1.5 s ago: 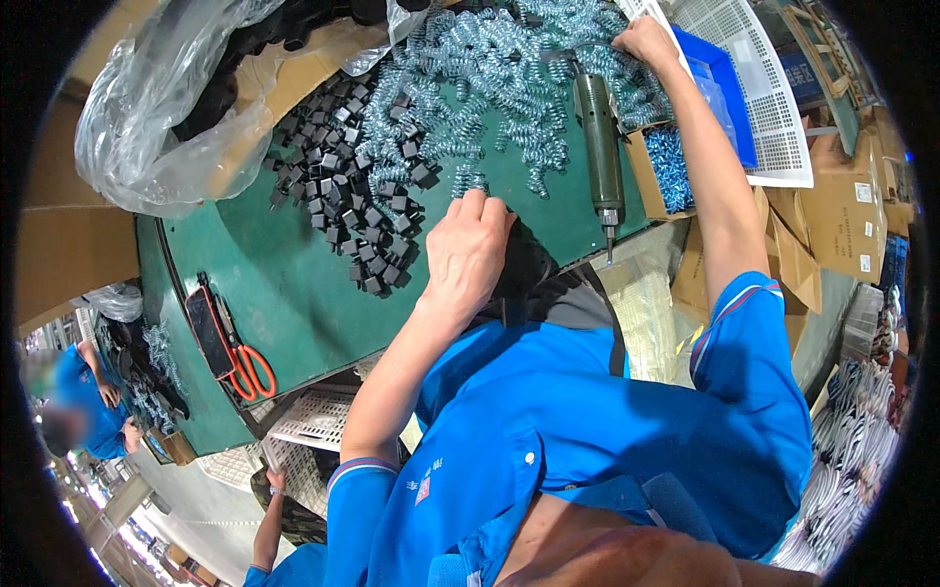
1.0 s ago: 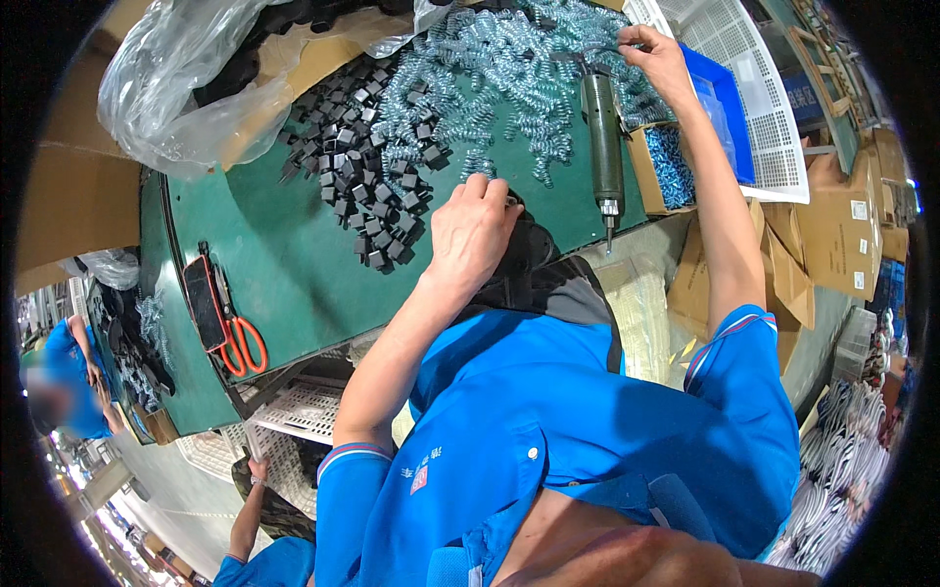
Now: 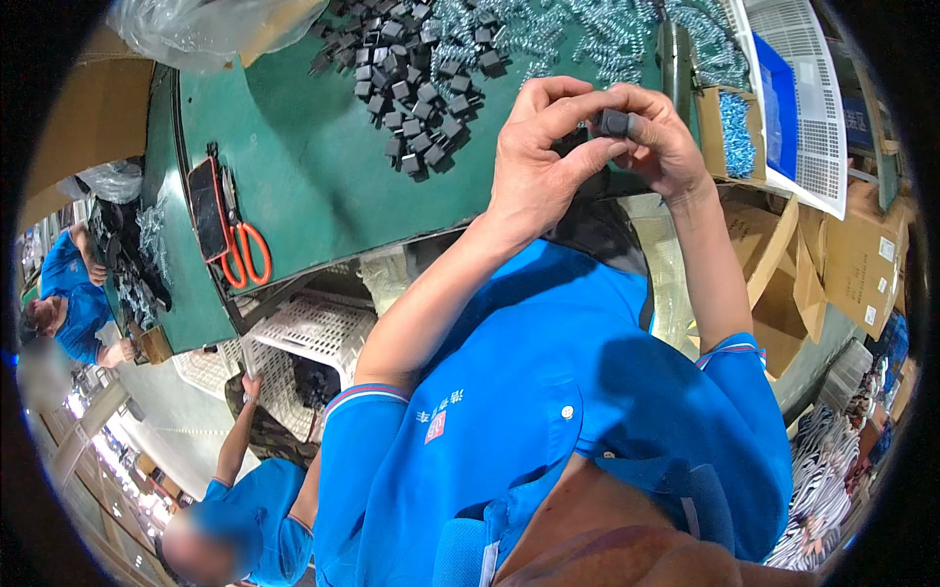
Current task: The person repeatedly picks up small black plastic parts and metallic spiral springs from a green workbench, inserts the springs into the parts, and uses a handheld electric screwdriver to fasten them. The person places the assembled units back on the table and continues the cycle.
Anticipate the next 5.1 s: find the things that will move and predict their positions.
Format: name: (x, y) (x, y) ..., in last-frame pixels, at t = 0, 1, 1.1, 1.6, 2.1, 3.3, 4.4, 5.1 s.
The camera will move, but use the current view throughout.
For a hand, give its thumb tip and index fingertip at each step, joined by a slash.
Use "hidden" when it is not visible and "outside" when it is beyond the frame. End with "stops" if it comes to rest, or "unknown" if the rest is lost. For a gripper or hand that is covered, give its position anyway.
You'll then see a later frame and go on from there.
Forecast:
black round plastic housing: (587, 176) (581, 176) (582, 175) (565, 175) (555, 240) (555, 166) (530, 162) (531, 165)
small black plastic cap: (614, 123) (611, 115) (603, 115) (573, 121) (556, 171) hidden hidden hidden
green electric screwdriver: (674, 70) (674, 70) (674, 70) (674, 70) (674, 70) (674, 70) (711, 118) (737, 95)
left hand: (614, 147)/(611, 102) (568, 159)/(547, 123) (570, 159)/(550, 124) (558, 134)/(543, 122) (527, 179)/(562, 181) (561, 167)/(565, 127) (562, 164)/(565, 148) (565, 170)/(572, 141)
right hand: (626, 118)/(595, 110) (612, 120)/(614, 107) (604, 121)/(607, 109) (573, 128)/(588, 117) (561, 187)/(573, 170) (581, 162)/(572, 140) (723, 87)/(719, 72) (712, 71)/(717, 45)

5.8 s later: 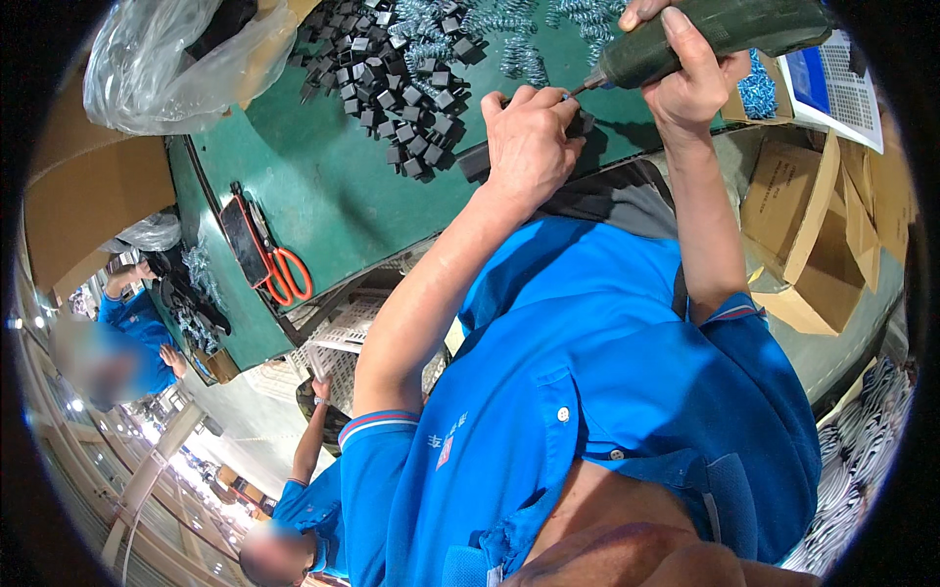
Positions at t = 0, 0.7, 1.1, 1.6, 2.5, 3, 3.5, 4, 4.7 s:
green electric screwdriver: (708, 32) (705, 30) (658, 23) (659, 26) (717, 49) (703, 57) (717, 58) (724, 16) (649, 34)
right hand: (683, 15)/outside (689, 12)/outside outside outside (766, 29)/outside (691, 33)/outside (624, 67)/outside (673, 81)/outside (631, 56)/(668, 16)

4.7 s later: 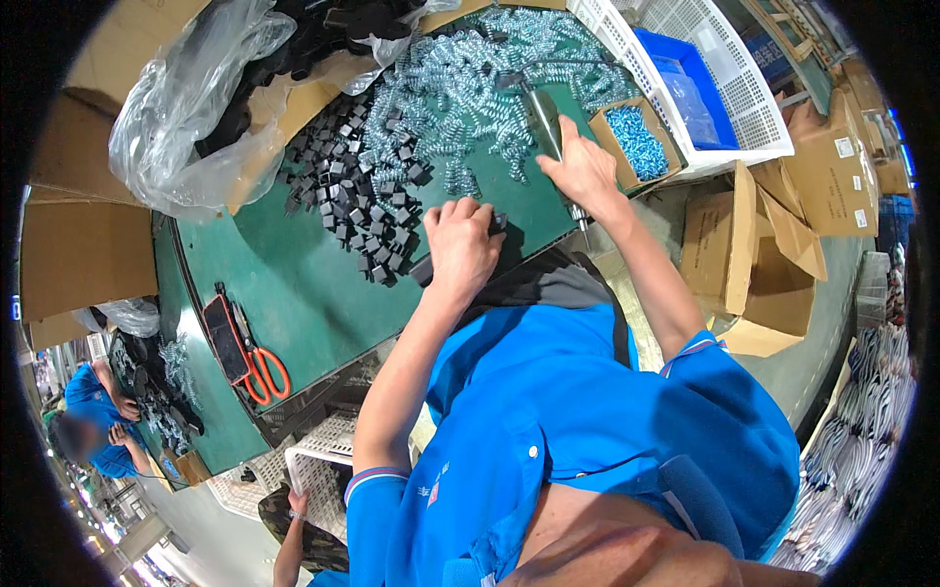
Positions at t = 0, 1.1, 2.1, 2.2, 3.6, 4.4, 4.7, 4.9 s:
metal coil spring: hidden hidden hidden hidden hidden (465, 169) (470, 127) (479, 123)
metal coil spring: hidden hidden hidden hidden hidden (456, 171) (438, 155) hidden
left hand: (496, 239)/(489, 214) (314, 478)/(312, 476) (379, 28)/(389, 16) (391, 30)/(402, 18) (441, 187)/(431, 178) (466, 185)/(457, 170) (428, 154)/(446, 142) (428, 153)/(410, 132)
right hand: (542, 160)/(568, 119) (658, 133)/(663, 131) (594, 357)/(589, 354) (591, 357)/(584, 354) (577, 260)/(579, 246) (458, 155)/(458, 150) (480, 122)/(470, 114) (480, 124)/(477, 115)

